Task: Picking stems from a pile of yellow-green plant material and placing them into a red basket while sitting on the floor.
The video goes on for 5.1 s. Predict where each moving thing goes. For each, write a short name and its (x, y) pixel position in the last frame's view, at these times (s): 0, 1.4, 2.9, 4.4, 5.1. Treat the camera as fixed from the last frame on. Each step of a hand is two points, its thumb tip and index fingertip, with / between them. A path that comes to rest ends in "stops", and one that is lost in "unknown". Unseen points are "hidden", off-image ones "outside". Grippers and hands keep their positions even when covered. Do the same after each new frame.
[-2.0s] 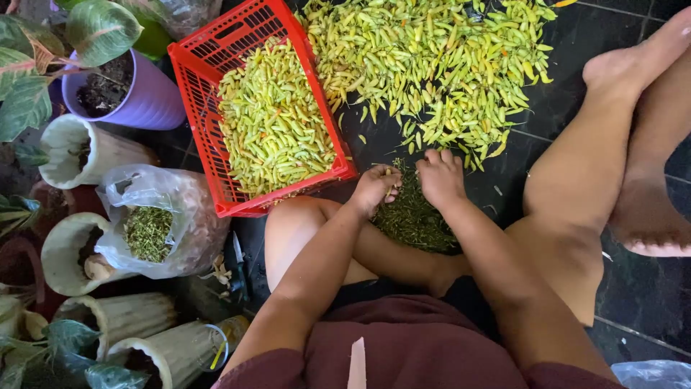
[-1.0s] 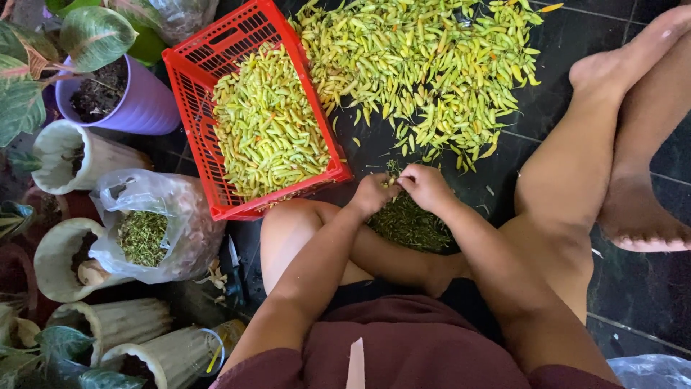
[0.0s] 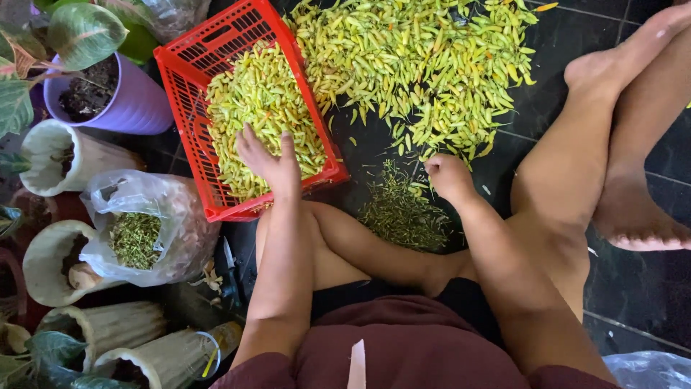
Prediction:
left hand: (290, 132)/(246, 123) (394, 175)/(389, 180) (398, 176)/(395, 180) (397, 181)/(394, 179) (389, 171)/(394, 171)
right hand: (429, 166)/(425, 166) (413, 191)/(418, 187) (401, 173)/(402, 175) (400, 181)/(401, 181) (436, 172)/(440, 164)

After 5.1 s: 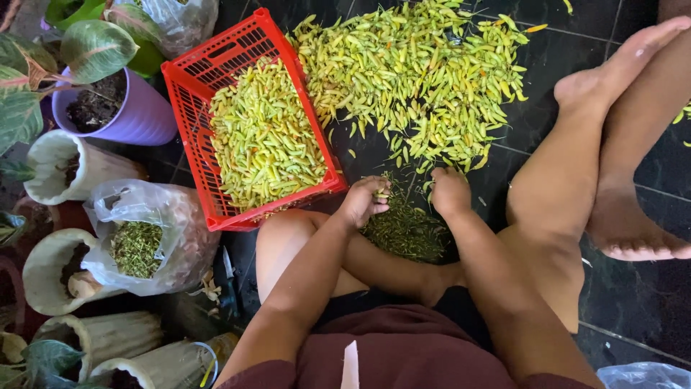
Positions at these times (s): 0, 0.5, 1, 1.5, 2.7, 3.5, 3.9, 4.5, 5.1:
handful of yellow-green chilies: (381, 194) (384, 193) (371, 186) (383, 196) (371, 188) (383, 193) (379, 189) (383, 206) (386, 214)
left hand: (384, 182)/(389, 183) (385, 182)/(386, 183) (372, 170)/(374, 177) (388, 187)/(385, 189) (375, 174)/(377, 174) (391, 186)/(385, 184) (381, 178)/(382, 175) (392, 191)/(389, 194) (396, 209)/(394, 209)
right hand: (431, 184)/(434, 176) (391, 195)/(392, 191) (428, 183)/(436, 186) (392, 197)/(394, 192) (420, 184)/(423, 183) (397, 194)/(396, 193) (413, 194)/(410, 196) (405, 191)/(404, 190) (402, 201)/(403, 203)

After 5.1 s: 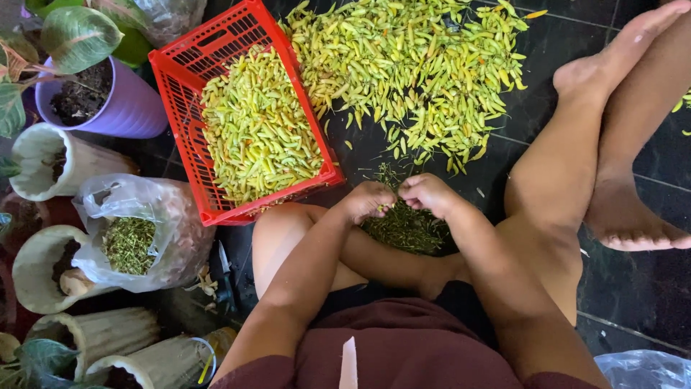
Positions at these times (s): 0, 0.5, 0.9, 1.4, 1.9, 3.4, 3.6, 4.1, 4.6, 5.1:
handful of yellow-green chilies: (384, 206) (382, 205) (378, 192) (371, 187) (377, 189) (385, 197) (381, 196) (383, 197) (376, 187) (382, 192)
left hand: (394, 202)/(393, 201) (393, 197)/(398, 192) (386, 181)/(387, 177) (374, 164)/(375, 169) (390, 177)/(386, 174) (391, 183)/(395, 183) (389, 181)/(391, 182) (395, 182)/(390, 187) (384, 172)/(391, 175) (393, 184)/(387, 184)
right hand: (400, 193)/(401, 196) (446, 162)/(455, 159) (426, 168)/(430, 165) (385, 199)/(383, 200) (441, 170)/(447, 170) (473, 164)/(475, 158) (455, 157)/(455, 155) (397, 182)/(398, 181) (440, 185)/(446, 185) (394, 186)/(396, 182)

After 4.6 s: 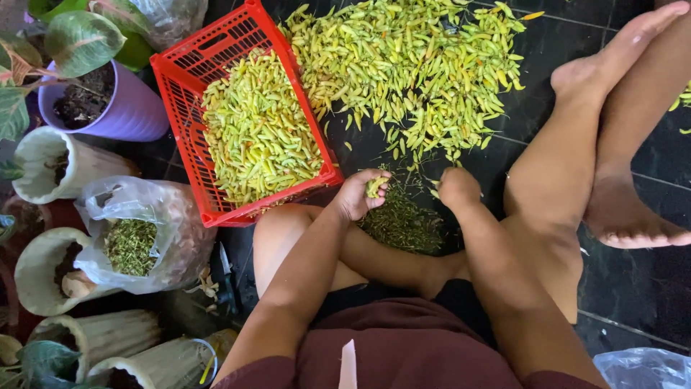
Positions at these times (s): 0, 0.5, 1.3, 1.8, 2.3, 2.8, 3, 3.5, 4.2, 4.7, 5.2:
handful of yellow-green chilies: (376, 187) (382, 192) (382, 188) (369, 181) (375, 191) (376, 192) (380, 183) (274, 134) hidden hidden hidden
left hand: (383, 172)/(390, 175) (392, 184)/(387, 184) (392, 183)/(388, 184) (373, 158)/(375, 164) (387, 175)/(385, 171) (387, 173)/(387, 175) (378, 158)/(391, 173) (251, 109)/(266, 116) (397, 192)/(390, 203) (396, 199)/(395, 192) (400, 193)/(392, 186)
right hand: (439, 185)/(445, 185) (394, 186)/(395, 183) (404, 187)/(402, 183) (406, 171)/(402, 171) (455, 150)/(458, 153) (427, 161)/(432, 155) (397, 177)/(393, 171) (442, 150)/(444, 147) (395, 186)/(397, 186) (437, 164)/(445, 162) (398, 181)/(399, 178)

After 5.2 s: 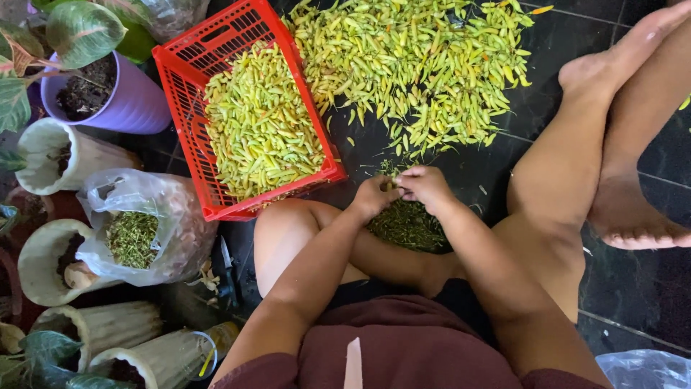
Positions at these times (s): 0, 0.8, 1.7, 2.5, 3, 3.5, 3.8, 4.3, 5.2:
handful of yellow-green chilies: (392, 186) (386, 182) (392, 188) (389, 187) (369, 179) (371, 181) (374, 178) (380, 168) (368, 174)
left hand: (400, 191)/(393, 184) (391, 187)/(387, 189) (395, 178)/(394, 178) (393, 178)/(393, 181) (365, 165)/(369, 164) (363, 161)/(370, 170) (372, 161)/(377, 170) (384, 164)/(381, 166) (360, 153)/(371, 167)
right hand: (398, 180)/(400, 176) (393, 177)/(396, 173) (400, 179)/(398, 179) (397, 177)/(396, 174) (412, 173)/(410, 173) (373, 169)/(375, 169) (385, 146)/(385, 143) (382, 156)/(380, 158) (370, 157)/(375, 159)

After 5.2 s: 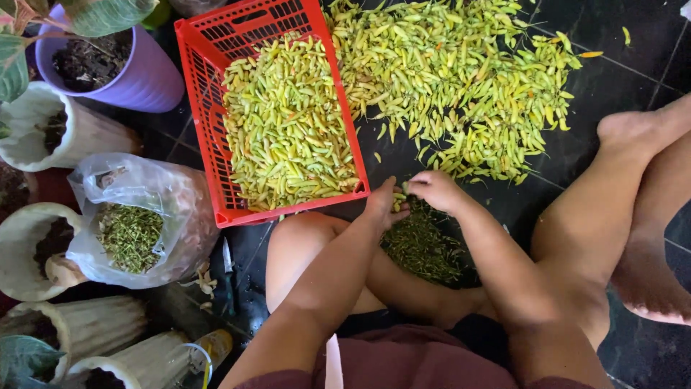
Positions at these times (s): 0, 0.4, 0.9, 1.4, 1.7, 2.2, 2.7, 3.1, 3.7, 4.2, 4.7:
handful of yellow-green chilies: (398, 200) (406, 196) (417, 197) (420, 208) (419, 220) (414, 210) (423, 218) (423, 221) (423, 219) (399, 180) hidden
left hand: (394, 177)/(401, 192) (406, 180)/(411, 188) (421, 185)/(414, 187) (437, 205)/(426, 197) (433, 217)/(426, 211) (425, 213)/(414, 204) (431, 230)/(426, 222) (431, 232)/(423, 225) (430, 224)/(424, 216) (411, 191)/(409, 178) (438, 202)/(446, 186)
right hand: (406, 184)/(408, 185) (419, 168)/(415, 158) (426, 189)/(431, 178) (430, 200)/(434, 197) (437, 213)/(439, 215) (438, 211)/(433, 215) (434, 216)/(429, 215) (432, 211)/(428, 215) (440, 219)/(438, 217) (439, 209)/(436, 205) (467, 178)/(473, 171)

